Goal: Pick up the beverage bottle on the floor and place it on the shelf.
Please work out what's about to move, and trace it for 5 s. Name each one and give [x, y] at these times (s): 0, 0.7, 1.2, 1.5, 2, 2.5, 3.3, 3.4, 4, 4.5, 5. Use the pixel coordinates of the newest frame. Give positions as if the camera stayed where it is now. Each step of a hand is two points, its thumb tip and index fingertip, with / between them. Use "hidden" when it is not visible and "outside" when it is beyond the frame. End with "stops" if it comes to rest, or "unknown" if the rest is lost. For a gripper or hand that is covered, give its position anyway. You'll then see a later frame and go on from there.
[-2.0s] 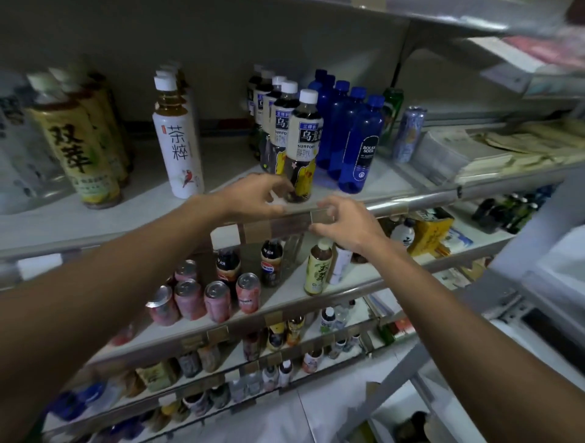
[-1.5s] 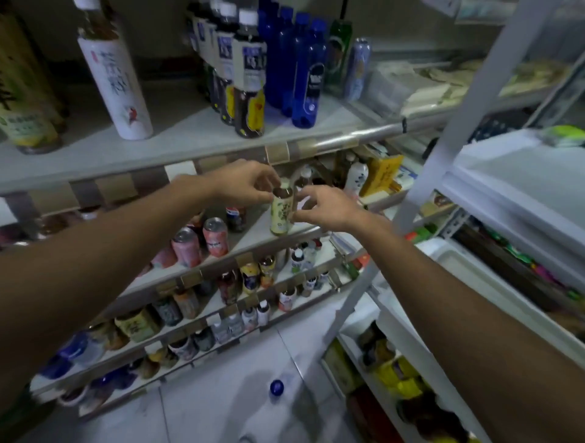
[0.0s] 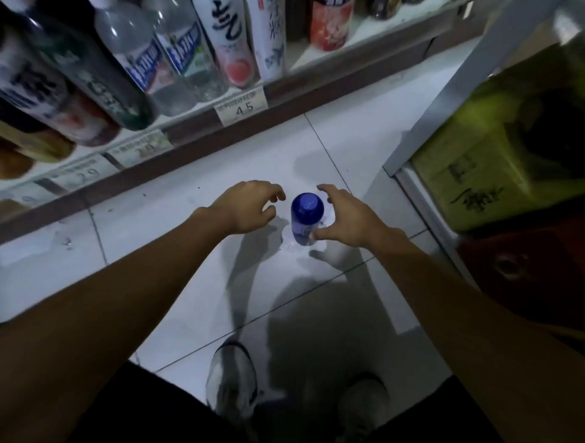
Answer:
blue Bolsa soda bottle: [306, 217] [318, 183] hidden hidden hidden hidden hidden hidden hidden hidden hidden
left hand: [271, 206]/[281, 197] [279, 185]/[288, 155] unknown
right hand: [306, 237]/[316, 188] [316, 189]/[326, 161] unknown

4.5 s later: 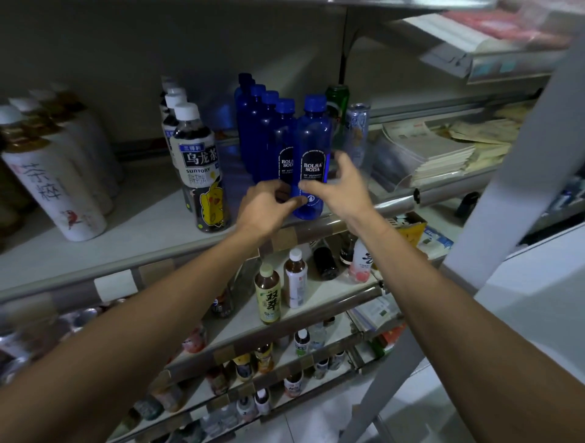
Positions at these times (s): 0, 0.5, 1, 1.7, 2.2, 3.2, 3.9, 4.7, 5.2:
blue Bolsa soda bottle: [312, 158] [335, 149] [316, 151] stops
left hand: [305, 197]/[294, 194] [314, 205]/[319, 186] [317, 228]/[315, 208] [298, 244]/[309, 211] [247, 261]/[255, 228] [199, 207]/[193, 203] [192, 201]/[186, 197] [192, 220]/[192, 221] [275, 223]/[280, 203]
right hand: [299, 186]/[320, 162] [315, 173]/[331, 166] [306, 179]/[319, 173] [310, 224]/[316, 200] [276, 257]/[276, 243] [214, 211]/[230, 191] [204, 213]/[216, 206] [222, 211]/[233, 194] [291, 212]/[300, 201]

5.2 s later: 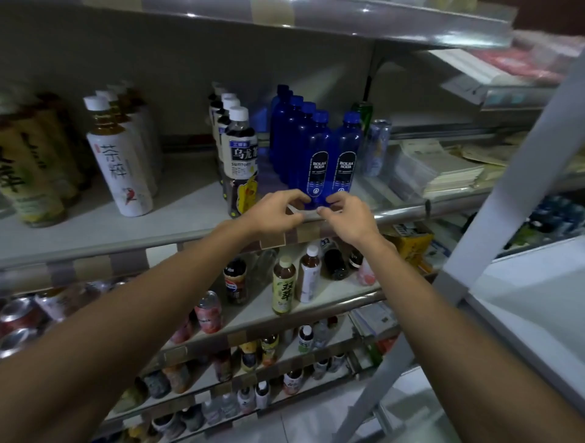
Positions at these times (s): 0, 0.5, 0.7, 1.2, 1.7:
left hand: [306, 214]/[310, 199] [330, 221]/[335, 201] [330, 222]/[331, 203] [337, 226]/[333, 203] [339, 225]/[334, 208]
right hand: [320, 207]/[327, 199] [339, 195]/[356, 192] [333, 188]/[349, 183] [336, 186]/[348, 175] [335, 186]/[347, 175]

